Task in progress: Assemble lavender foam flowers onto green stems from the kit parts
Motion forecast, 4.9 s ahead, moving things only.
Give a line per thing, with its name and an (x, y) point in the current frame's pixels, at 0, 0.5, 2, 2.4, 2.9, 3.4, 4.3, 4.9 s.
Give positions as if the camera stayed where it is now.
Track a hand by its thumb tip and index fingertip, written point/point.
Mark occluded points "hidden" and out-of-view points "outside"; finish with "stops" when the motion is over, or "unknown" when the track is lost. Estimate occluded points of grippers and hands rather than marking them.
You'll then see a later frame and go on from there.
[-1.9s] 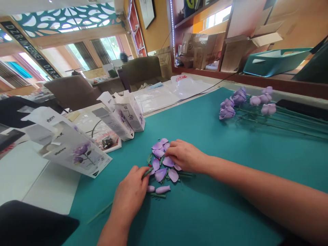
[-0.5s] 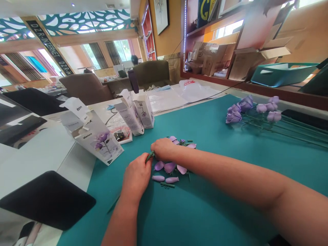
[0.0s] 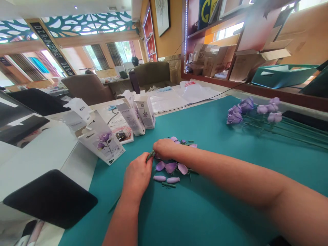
long green stem: (116, 202) (116, 202) (174, 158) (175, 158) (176, 157) stops
left hand: (151, 157)/(153, 164) (151, 157)/(152, 164) (174, 160)/(175, 163) (175, 160)/(176, 163) (177, 159)/(176, 165) (179, 159)/(179, 167) (179, 161)/(176, 176) (179, 160)/(179, 170)
right hand: (158, 155)/(157, 153) (157, 157)/(156, 156) (180, 148)/(183, 149) (179, 150)/(183, 151) (180, 151)/(184, 151) (180, 151)/(185, 152) (180, 155)/(184, 156) (179, 153)/(183, 156)

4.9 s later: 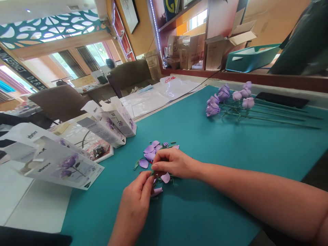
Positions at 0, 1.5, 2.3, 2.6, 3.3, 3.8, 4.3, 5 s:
long green stem: (153, 173) (142, 170) (148, 169) (150, 169) (150, 170) (150, 173) (150, 171) (141, 171)
left hand: (153, 175)/(156, 186) (142, 171)/(145, 170) unknown
right hand: (150, 168)/(156, 170) (185, 154)/(180, 155) (166, 155)/(162, 155) (156, 161)/(157, 158) (152, 171)/(154, 164) (153, 175)/(154, 169) (151, 174)/(156, 163) (182, 154)/(179, 158)

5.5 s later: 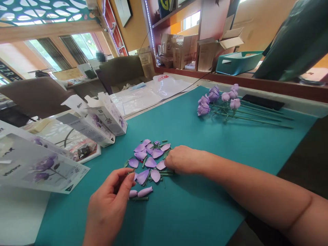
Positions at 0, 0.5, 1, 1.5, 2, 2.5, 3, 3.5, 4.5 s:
long green stem: (132, 172) (129, 171) (128, 171) (129, 172) (144, 176) outside outside outside outside
rounded lavender petal: (155, 176) (155, 176) (155, 176) (155, 176) (155, 176) (155, 176) (155, 176) (154, 176) (157, 165)
left hand: (133, 172)/(133, 173) (129, 173)/(129, 173) (129, 172)/(128, 173) (130, 173)/(131, 174) (144, 177)/(148, 179) (141, 178)/(146, 169) (132, 176)/(137, 172) (122, 174)/(124, 176) (124, 174)/(125, 177)
right hand: (179, 166)/(174, 170) (177, 165)/(173, 170) (179, 166)/(175, 170) (173, 169)/(171, 173) (152, 175)/(150, 173) (144, 175)/(145, 174) (142, 172)/(132, 175) (164, 170)/(160, 170) (168, 149)/(168, 151)

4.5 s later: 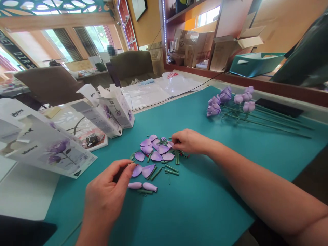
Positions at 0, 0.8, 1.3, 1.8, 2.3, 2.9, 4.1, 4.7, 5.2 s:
long green stem: (76, 228) (135, 163) (134, 163) (136, 163) (137, 163) (133, 163) (77, 228) (81, 223) (82, 222)
pale lavender petal: (170, 145) (172, 144) (177, 144) (182, 144) (187, 143) stops
left hand: (133, 164)/(133, 167) (135, 165)/(135, 168) (134, 165)/(135, 167) (135, 164)/(137, 168) (136, 164)/(137, 168) (133, 164)/(134, 168) (135, 165)/(138, 169) (141, 166)/(144, 170) (144, 167)/(145, 173)
right hand: (175, 146)/(175, 148) (174, 143)/(166, 146) (173, 150)/(162, 154) (171, 147)/(157, 143) (160, 153)/(156, 146) (168, 146)/(161, 146) (168, 163)/(167, 167) (162, 163)/(167, 165) (164, 163)/(163, 165)

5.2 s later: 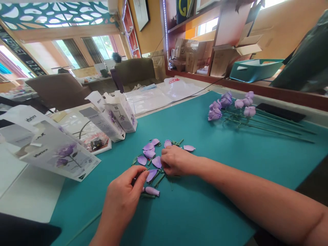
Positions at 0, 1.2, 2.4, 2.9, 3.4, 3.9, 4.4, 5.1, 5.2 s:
long green stem: (90, 223) (91, 221) (121, 163) (125, 162) (133, 164) (132, 164) (131, 164) (76, 235) (77, 235)
left hand: (148, 171)/(148, 176) (150, 172)/(153, 167) (122, 167)/(119, 165) (125, 167)/(124, 166) (132, 167)/(133, 167) stops
right hand: (167, 167)/(166, 169) (149, 169)/(155, 170) (185, 139)/(181, 141) (176, 140)/(175, 142) (178, 140)/(175, 140) (183, 148)/(179, 147) (181, 151)/(178, 153) (164, 173)/(165, 173) (164, 171)/(166, 172)

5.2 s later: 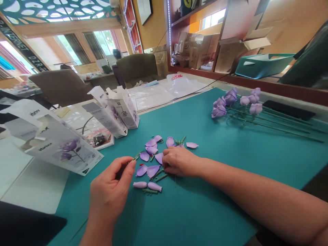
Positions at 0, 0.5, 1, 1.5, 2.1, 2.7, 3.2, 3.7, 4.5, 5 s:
long green stem: (82, 226) (134, 159) (133, 158) (73, 232) (72, 232) (72, 233) (71, 235) (69, 238) (131, 158) hidden
elongated lavender bud: (155, 187) (155, 187) (155, 187) (155, 187) (155, 187) (155, 187) (155, 175) (158, 169) stops
left hand: (134, 161)/(134, 163) (132, 162)/(133, 161) (132, 161)/(132, 162) (129, 161)/(131, 163) (127, 161)/(130, 164) (126, 161)/(128, 163) (127, 161)/(128, 164) (125, 160)/(126, 162) (131, 162)/(129, 162) unknown
right hand: (166, 167)/(168, 168) (180, 147)/(175, 141) (169, 144)/(163, 142) (157, 148)/(155, 144) (162, 143)/(157, 145) (163, 147)/(161, 146) (155, 177)/(154, 174) (171, 146)/(166, 149) (188, 148)/(178, 149) (186, 155)/(172, 154)

